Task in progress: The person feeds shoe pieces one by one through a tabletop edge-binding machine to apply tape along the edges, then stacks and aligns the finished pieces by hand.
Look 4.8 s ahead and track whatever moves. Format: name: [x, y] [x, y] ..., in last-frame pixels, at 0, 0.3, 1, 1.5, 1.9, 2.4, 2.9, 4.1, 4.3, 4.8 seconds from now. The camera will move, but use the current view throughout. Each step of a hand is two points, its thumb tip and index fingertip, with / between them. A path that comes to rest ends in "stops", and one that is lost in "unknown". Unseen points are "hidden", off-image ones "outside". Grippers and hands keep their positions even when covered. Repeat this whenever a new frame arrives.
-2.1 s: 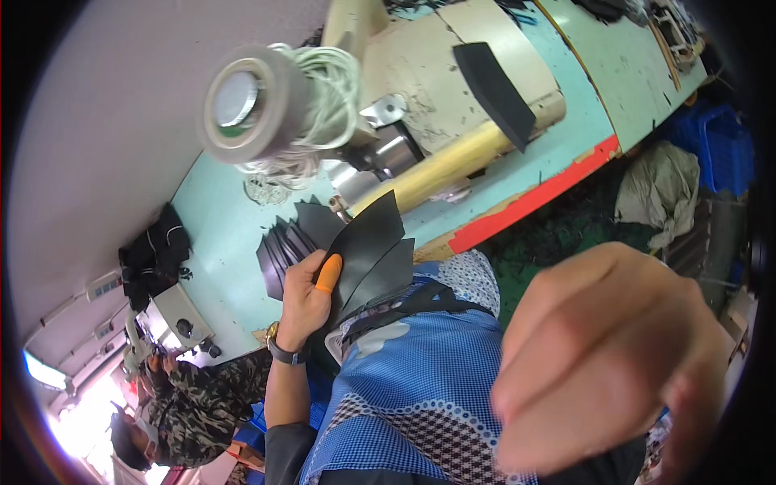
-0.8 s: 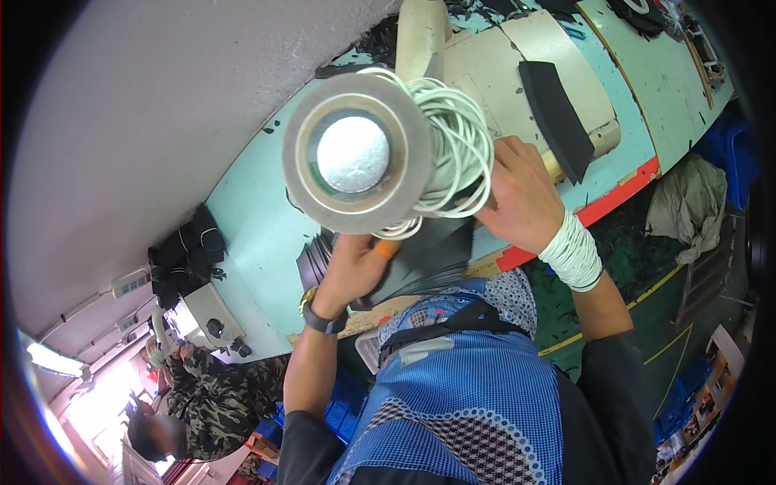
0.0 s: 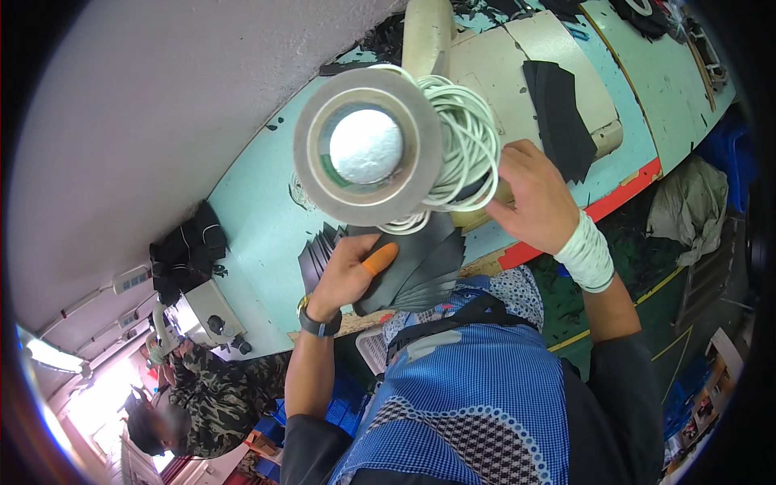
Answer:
fanned bunch of black leather shoe pieces: [415, 264] [430, 259] [461, 314] [408, 268] [422, 262] [437, 256] [404, 264] [457, 305] [416, 274] [397, 272]
stack of black leather shoe pieces: [560, 119] [560, 119] [560, 119] [556, 102] [564, 113] [564, 113] [564, 113] [567, 101] [568, 113] [568, 113]
curved black leather shoe piece: [470, 194] [520, 189] hidden hidden hidden hidden hidden hidden hidden hidden
curved black leather shoe piece: hidden hidden hidden [412, 233] [502, 189] hidden hidden hidden hidden hidden
curved black leather shoe piece: hidden hidden hidden hidden hidden [464, 215] [502, 235] hidden hidden hidden
left hand: [393, 245]/[393, 259] [405, 221]/[411, 215] [436, 317]/[441, 295] [389, 252]/[389, 262] [409, 232]/[411, 239] [418, 220]/[420, 227] [387, 238]/[396, 244] [432, 319]/[432, 298] [392, 266]/[390, 275] [370, 246]/[376, 259]
right hand: [488, 188]/[485, 158] [538, 198]/[542, 170] [486, 259]/[477, 257] [548, 140]/[563, 98] [528, 199]/[527, 182] [501, 206]/[496, 195] [534, 227]/[528, 214] [554, 133]/[580, 112] [533, 178]/[539, 145] [487, 206]/[482, 132]

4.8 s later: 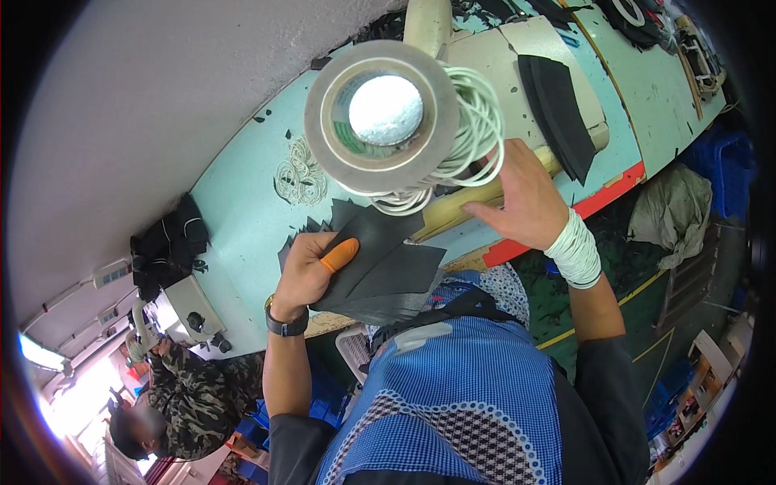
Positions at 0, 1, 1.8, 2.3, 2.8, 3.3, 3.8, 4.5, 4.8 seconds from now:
fanned bunch of black leather shoe pieces: [382, 267] [415, 250] [423, 253] [396, 253] [416, 251] [407, 267] [421, 248] [450, 316] [440, 326]
curved black leather shoe piece: hidden [428, 214] [452, 213] [549, 96] hidden hidden hidden hidden hidden
left hand: [356, 240]/[361, 254] [392, 221]/[387, 233] [413, 210]/[409, 215] [372, 240]/[374, 246] [398, 227]/[394, 233] [383, 257]/[383, 261] [403, 218]/[399, 228] [418, 326]/[425, 295] [412, 340]/[421, 312]
right hand: [475, 203]/[473, 130] [499, 210]/[493, 200] [493, 207]/[487, 195] [551, 141]/[547, 124] [572, 159]/[577, 152] [442, 149]/[424, 127] [478, 183]/[470, 153] [489, 214]/[500, 216] [475, 209]/[479, 207]

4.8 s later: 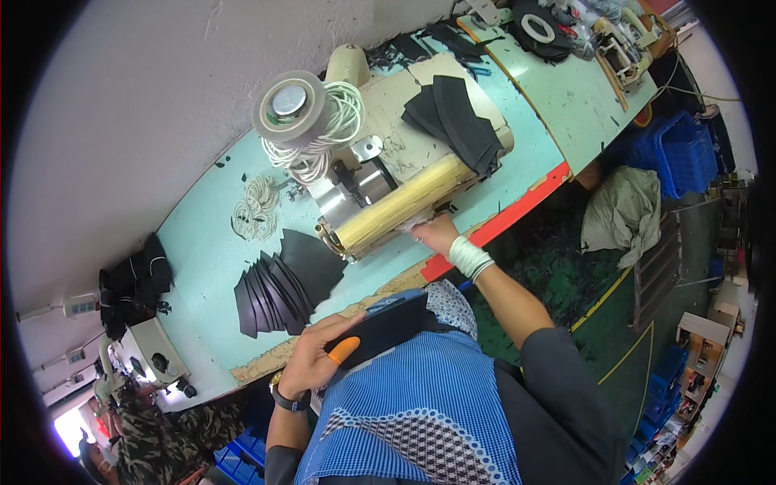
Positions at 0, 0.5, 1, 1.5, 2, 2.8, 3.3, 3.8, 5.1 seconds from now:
fanned bunch of black leather shoe pieces: [382, 327] [345, 294] [339, 277] [333, 275] [356, 267] [366, 242] [386, 311] [393, 321] [333, 268]
curved black leather shoe piece: hidden [344, 278] [338, 255] [328, 252] [436, 160] hidden hidden hidden hidden
left hand: [357, 344]/[362, 316] [320, 300]/[316, 306] [313, 276]/[309, 288] [305, 267]/[302, 281] [337, 248]/[335, 252] [342, 224]/[335, 241] [361, 296]/[363, 294] [374, 320]/[380, 308] [314, 257]/[306, 276]
right hand: [409, 233]/[414, 232] [421, 221]/[432, 220] [416, 234]/[421, 227] [429, 255]/[443, 257] [454, 169]/[453, 151] [401, 197]/[395, 175] [435, 260]/[435, 250] [458, 232]/[458, 232] [407, 206]/[406, 195]

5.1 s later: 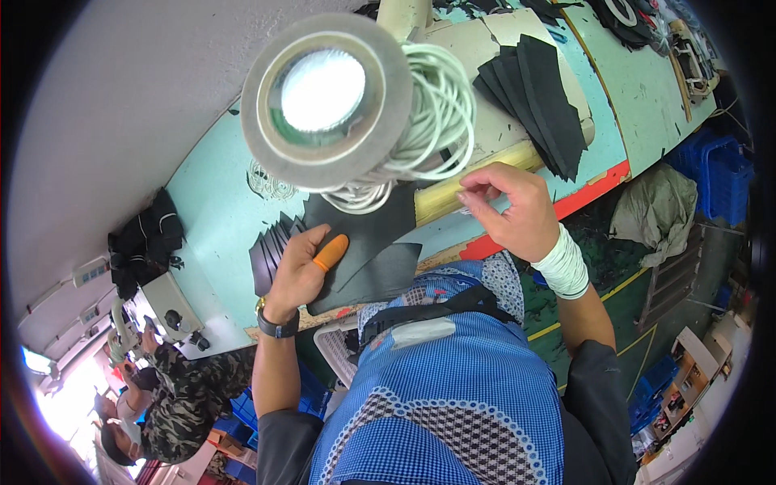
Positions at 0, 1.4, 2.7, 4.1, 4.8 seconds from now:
fanned bunch of black leather shoe pieces: [367, 252] [366, 249] [411, 305] [388, 253] [385, 256]
curved black leather shoe piece: [370, 224] [485, 211] hidden hidden hidden
curved black leather shoe piece: hidden hidden hidden [391, 232] [459, 192]
left hand: [346, 239]/[334, 258] [347, 232]/[354, 224] [394, 282]/[391, 288] [362, 255]/[361, 262] [373, 235]/[373, 238]
right hand: [468, 199]/[469, 185] [511, 212]/[506, 197] [508, 111]/[498, 49] [513, 66]/[495, 30] [496, 185]/[500, 177]

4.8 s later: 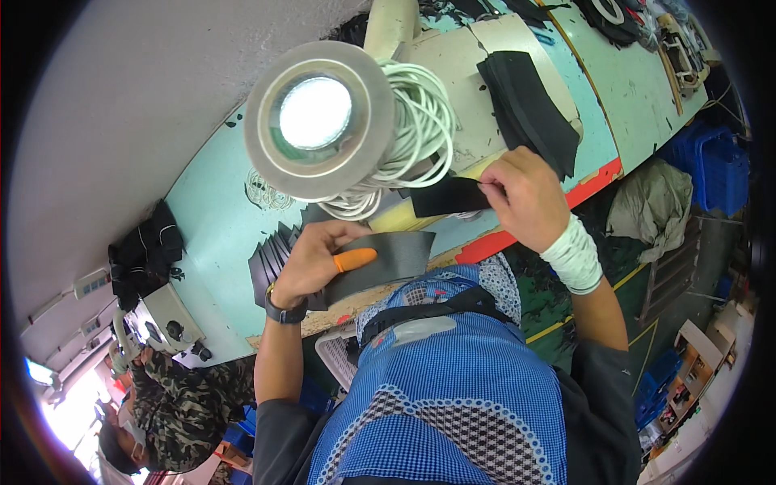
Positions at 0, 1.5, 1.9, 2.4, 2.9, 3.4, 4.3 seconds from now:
curved black leather shoe piece: hidden [423, 203] [545, 105] [545, 105] [527, 97] [523, 206] [415, 209]
left hand: [370, 240]/[369, 243] [390, 200]/[381, 219] [405, 271]/[396, 283] [473, 278]/[458, 274] [504, 197]/[495, 197] [449, 234]/[453, 225] [373, 198]/[374, 200]
right hand: [487, 189]/[491, 181] [455, 190]/[459, 170] [530, 176]/[545, 151] [544, 196]/[547, 128] [530, 121]/[540, 85] [554, 189]/[536, 178] [445, 191]/[447, 182]

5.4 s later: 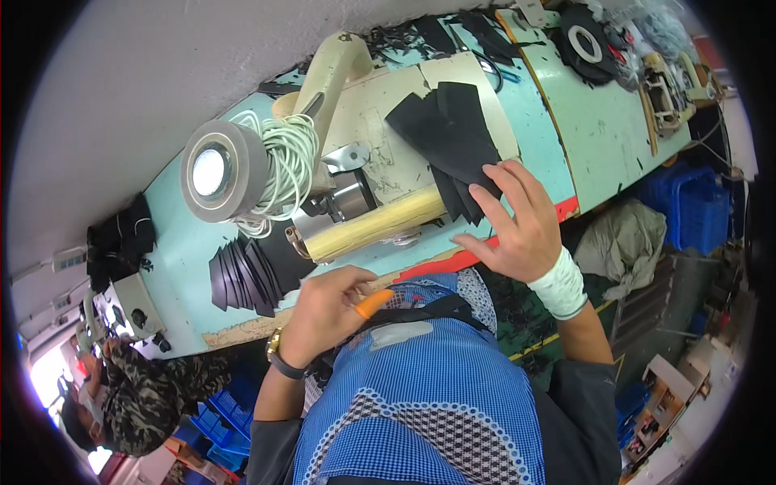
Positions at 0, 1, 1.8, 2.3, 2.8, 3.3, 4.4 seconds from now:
stack of black leather shoe pieces: [453, 145] [478, 162] [370, 342] [330, 338] [340, 268] [344, 262] [350, 259]
left hand: [378, 294]/[366, 276] [494, 203]/[479, 154] [334, 325]/[382, 268] [272, 321]/[314, 284] [318, 239]/[326, 253] [314, 238]/[333, 238] [313, 227]/[331, 232]
right hand: [471, 230]/[478, 190] [499, 201]/[513, 117] [400, 339]/[367, 326] [371, 351]/[365, 317] [382, 271]/[378, 260] [394, 269]/[386, 256] [398, 262]/[391, 251]

